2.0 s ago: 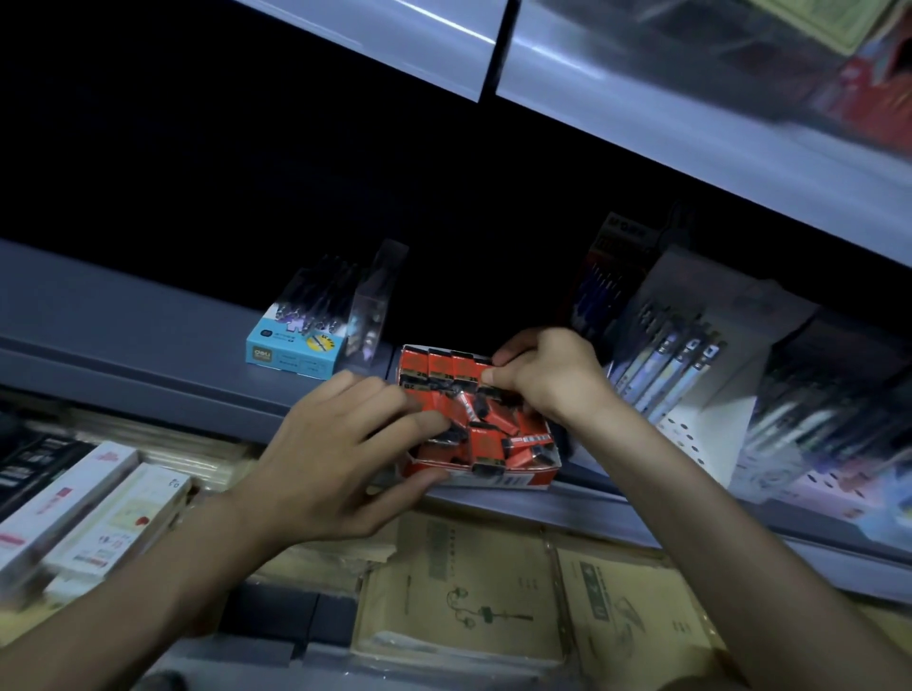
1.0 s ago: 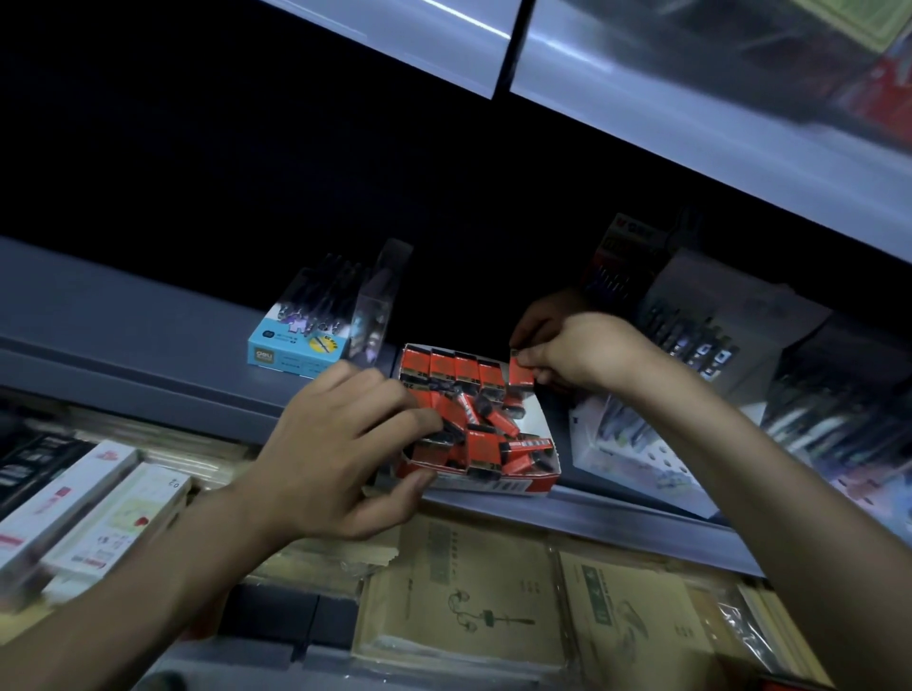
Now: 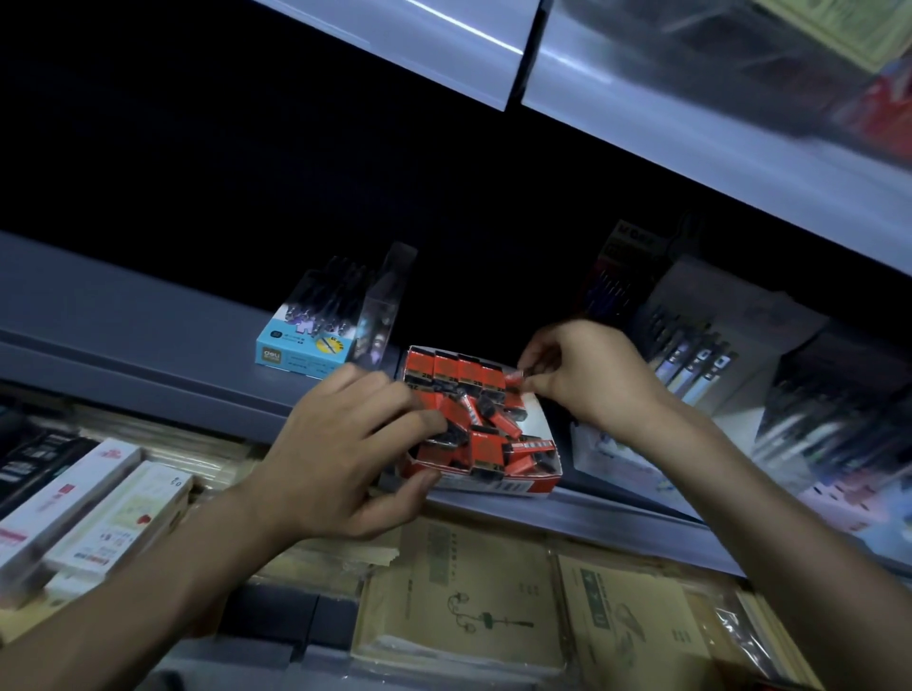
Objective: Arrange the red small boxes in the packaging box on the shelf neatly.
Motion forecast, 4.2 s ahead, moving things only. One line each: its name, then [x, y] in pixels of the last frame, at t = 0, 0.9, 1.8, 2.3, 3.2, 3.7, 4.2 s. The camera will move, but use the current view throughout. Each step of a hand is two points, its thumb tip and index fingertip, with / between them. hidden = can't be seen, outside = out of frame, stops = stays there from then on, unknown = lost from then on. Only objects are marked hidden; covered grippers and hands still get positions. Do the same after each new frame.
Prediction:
left hand: [440, 458]/[441, 420] [422, 421]/[420, 404] [416, 404]/[416, 396] [419, 394]/[430, 394] [387, 379]/[398, 397] [340, 341]/[393, 385] [339, 357]/[396, 401]
right hand: [521, 387]/[522, 374] [442, 416]/[441, 400] [523, 364]/[537, 357] [525, 383]/[521, 381] [453, 393]/[442, 389] [418, 416]/[418, 388] [422, 414]/[422, 391]

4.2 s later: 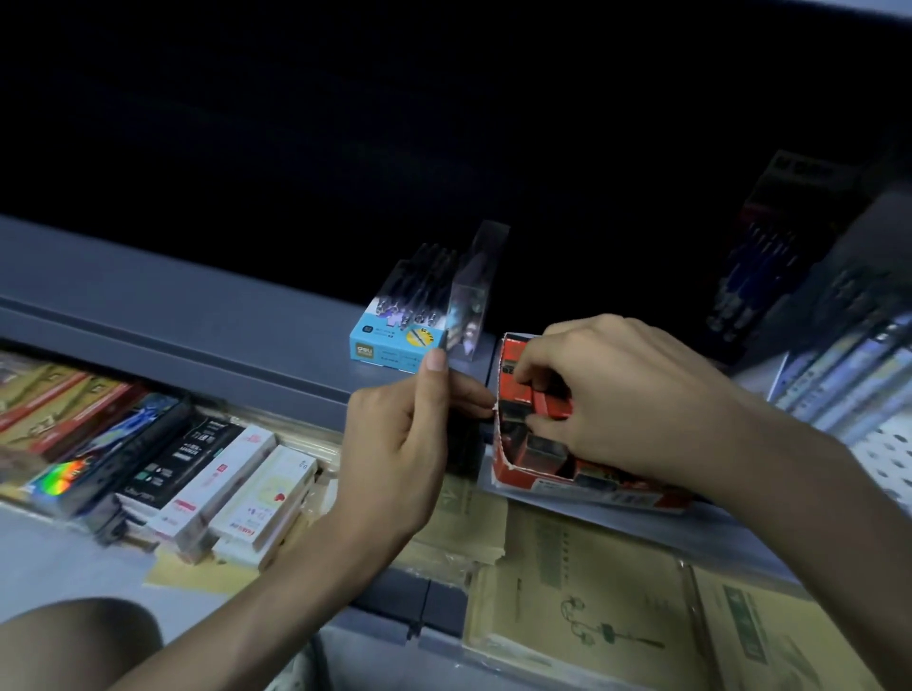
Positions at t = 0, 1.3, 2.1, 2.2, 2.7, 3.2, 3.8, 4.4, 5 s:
small red box with black end: [549, 407] [523, 360] [515, 384] [516, 389] [520, 387] stops
left hand: [424, 351]/[489, 397] [438, 334]/[482, 365] [479, 373]/[512, 371] [483, 374]/[508, 373] [486, 386]/[504, 376] [496, 381]/[508, 384] stops
right hand: [519, 411]/[519, 385] [552, 345]/[539, 348] [523, 378]/[516, 346] [546, 367]/[537, 345] [570, 394]/[527, 386] [544, 425]/[527, 381] [560, 409]/[542, 383] [562, 407]/[541, 389] [567, 411]/[559, 390]

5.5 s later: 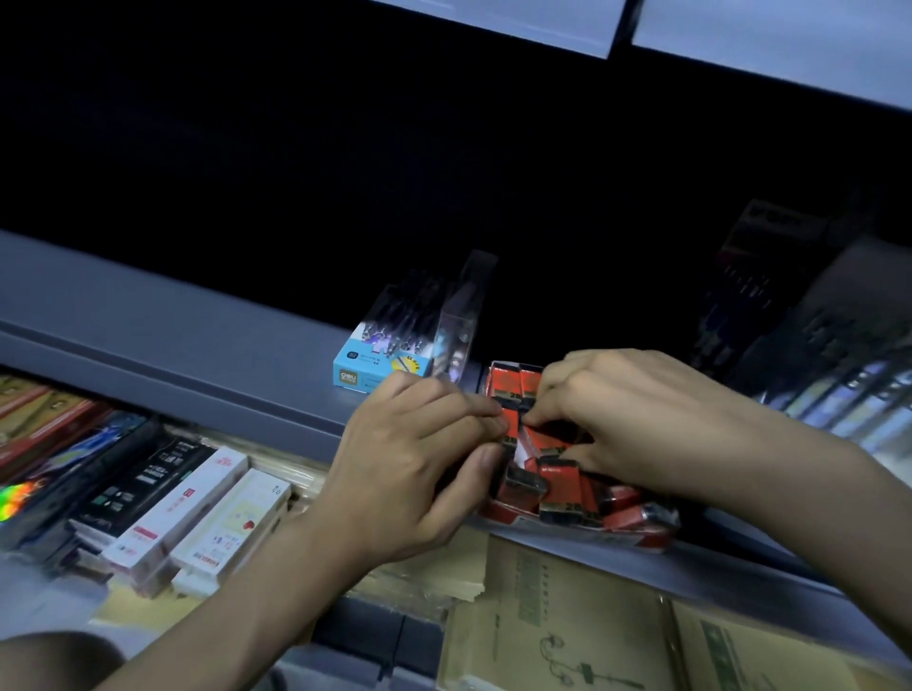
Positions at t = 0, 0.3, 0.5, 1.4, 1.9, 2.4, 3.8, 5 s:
small red box with black end: hidden hidden hidden [578, 442] [570, 441] [543, 393] [565, 418] [571, 427]
left hand: [488, 429]/[496, 420] [485, 430]/[498, 423] [490, 428]/[496, 421] [502, 436]/[496, 421] [497, 426]/[491, 425] [498, 390]/[502, 403] [516, 417]/[538, 426] [522, 396]/[554, 418]
right hand: [549, 445]/[504, 403] [545, 454]/[531, 426] [549, 454]/[526, 428] [590, 453]/[561, 415] [574, 444]/[555, 417] [580, 385]/[572, 380] [574, 407]/[575, 404] [584, 408]/[574, 419]

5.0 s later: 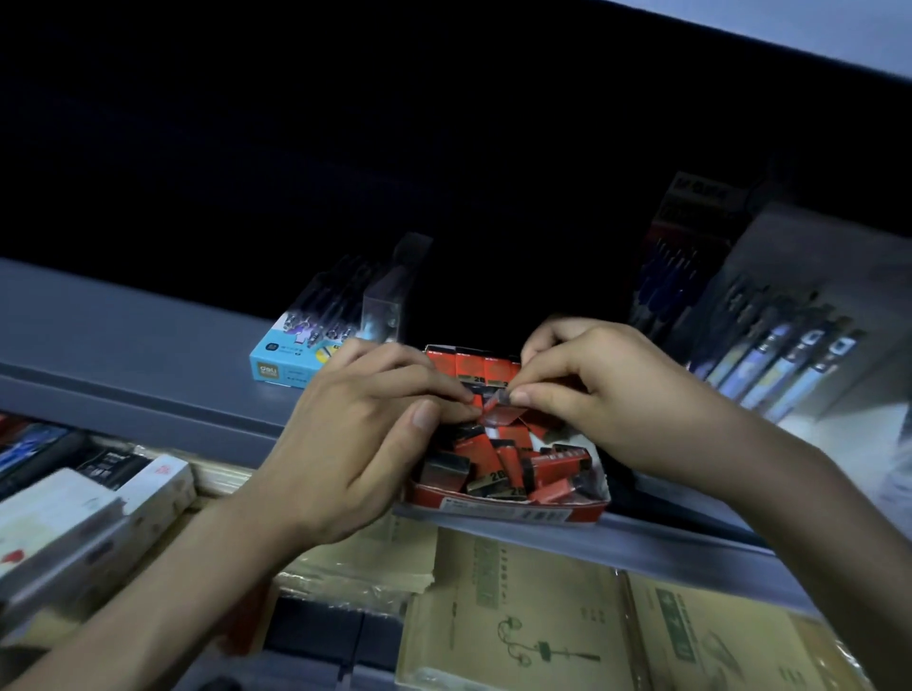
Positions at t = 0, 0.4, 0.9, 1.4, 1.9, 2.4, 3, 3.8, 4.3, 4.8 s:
small red box with black end: [502, 409] [494, 364] [466, 364] [437, 340] [442, 346] [441, 346] [439, 345] [517, 355] [518, 412] [518, 398]
small red box with black end: [513, 428] [513, 428] [528, 420] [538, 415] [510, 415] [513, 415] [499, 424] [533, 420] stops
left hand: [435, 379]/[482, 401] [483, 379]/[486, 368] [459, 368]/[461, 373] [416, 344]/[432, 367] [423, 349]/[439, 372] [421, 350]/[435, 374] [421, 349]/[436, 373] [403, 336]/[446, 338] [412, 345]/[448, 350] [411, 355]/[439, 359]
right hand: [513, 389]/[506, 401] [522, 349]/[503, 346] [523, 438]/[509, 412] [521, 446]/[476, 422] [502, 433]/[499, 408] [513, 401]/[495, 403] [495, 418]/[481, 393] [541, 346]/[542, 330] [529, 398]/[531, 394] [530, 386]/[531, 381]

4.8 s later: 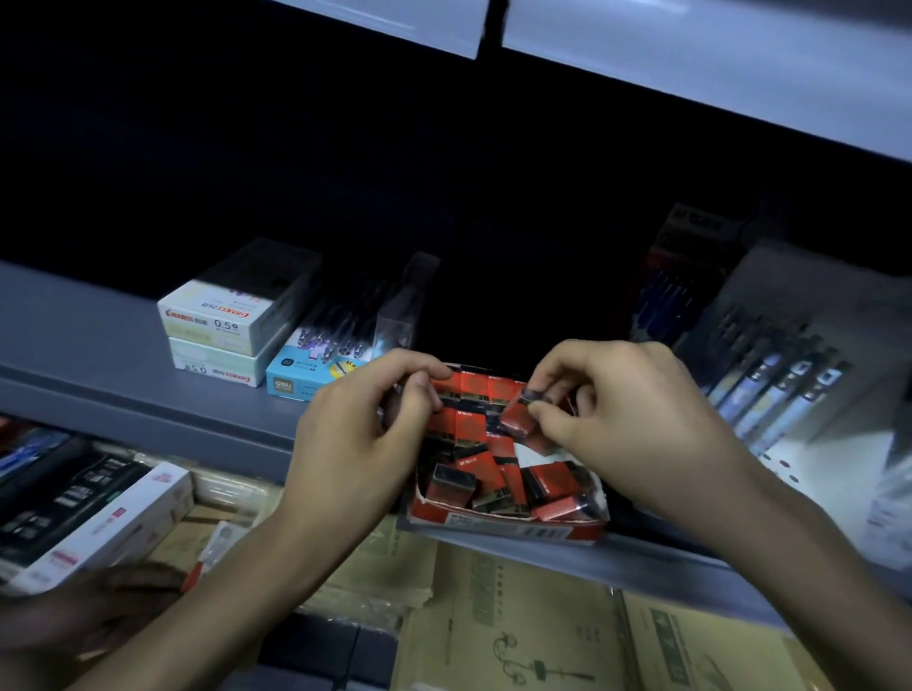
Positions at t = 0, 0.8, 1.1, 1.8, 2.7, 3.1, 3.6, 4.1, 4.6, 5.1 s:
small red box with black end: [522, 417] [466, 362] [456, 359] [455, 359] [483, 376] [539, 387] [506, 433] stops
small red box with black end: [540, 442] [527, 431] [524, 406] [508, 424] [501, 439] [501, 439] hidden hidden hidden hidden
left hand: [421, 374]/[447, 377] [444, 372]/[441, 366] [436, 365]/[433, 361] [433, 363]/[433, 361] [455, 370]/[466, 355] [423, 364]/[448, 378] [430, 370]/[450, 384] [458, 391]/[475, 412] [476, 403]/[519, 433] [473, 397]/[517, 436]
right hand: [533, 406]/[535, 401] [521, 434]/[516, 400] [526, 410]/[542, 399] [518, 444]/[518, 423] [543, 363]/[522, 349] [555, 383]/[555, 367] [515, 431]/[533, 431] [536, 420]/[537, 432] [574, 466]/[550, 463] [574, 480]/[577, 452]

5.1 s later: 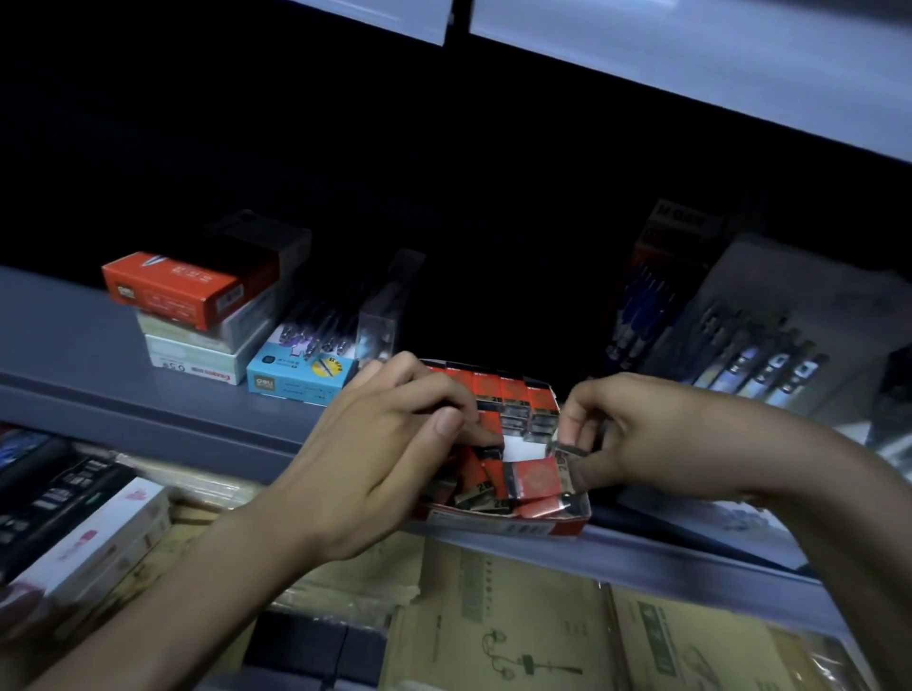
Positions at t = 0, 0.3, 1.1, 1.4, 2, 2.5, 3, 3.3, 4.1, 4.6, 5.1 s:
small red box with black end: [537, 477] [562, 411] [443, 358] [447, 361] [451, 364] [451, 366] [455, 377] [462, 380] [464, 382] [485, 380] [545, 375]
small red box with black end: hidden hidden [530, 401] [525, 448] [536, 402] [533, 405] [533, 430] [521, 439] [517, 464] stops
left hand: [454, 392]/[500, 431] [455, 383]/[496, 424] [429, 356]/[447, 365] [430, 357]/[449, 363] [431, 360]/[449, 368] [431, 360]/[451, 370] [440, 371]/[454, 381] [450, 372]/[462, 384] [447, 375]/[464, 377] [472, 387]/[465, 361] [434, 354]/[463, 345]
right hand: [558, 475]/[560, 447] [566, 413]/[578, 391] [547, 387]/[536, 380] [532, 421]/[523, 415] [557, 408]/[550, 387] [543, 396]/[531, 394] [557, 421]/[536, 407] [535, 421]/[528, 414] [524, 441]/[515, 441] [533, 377]/[520, 363] [544, 371]/[531, 338]

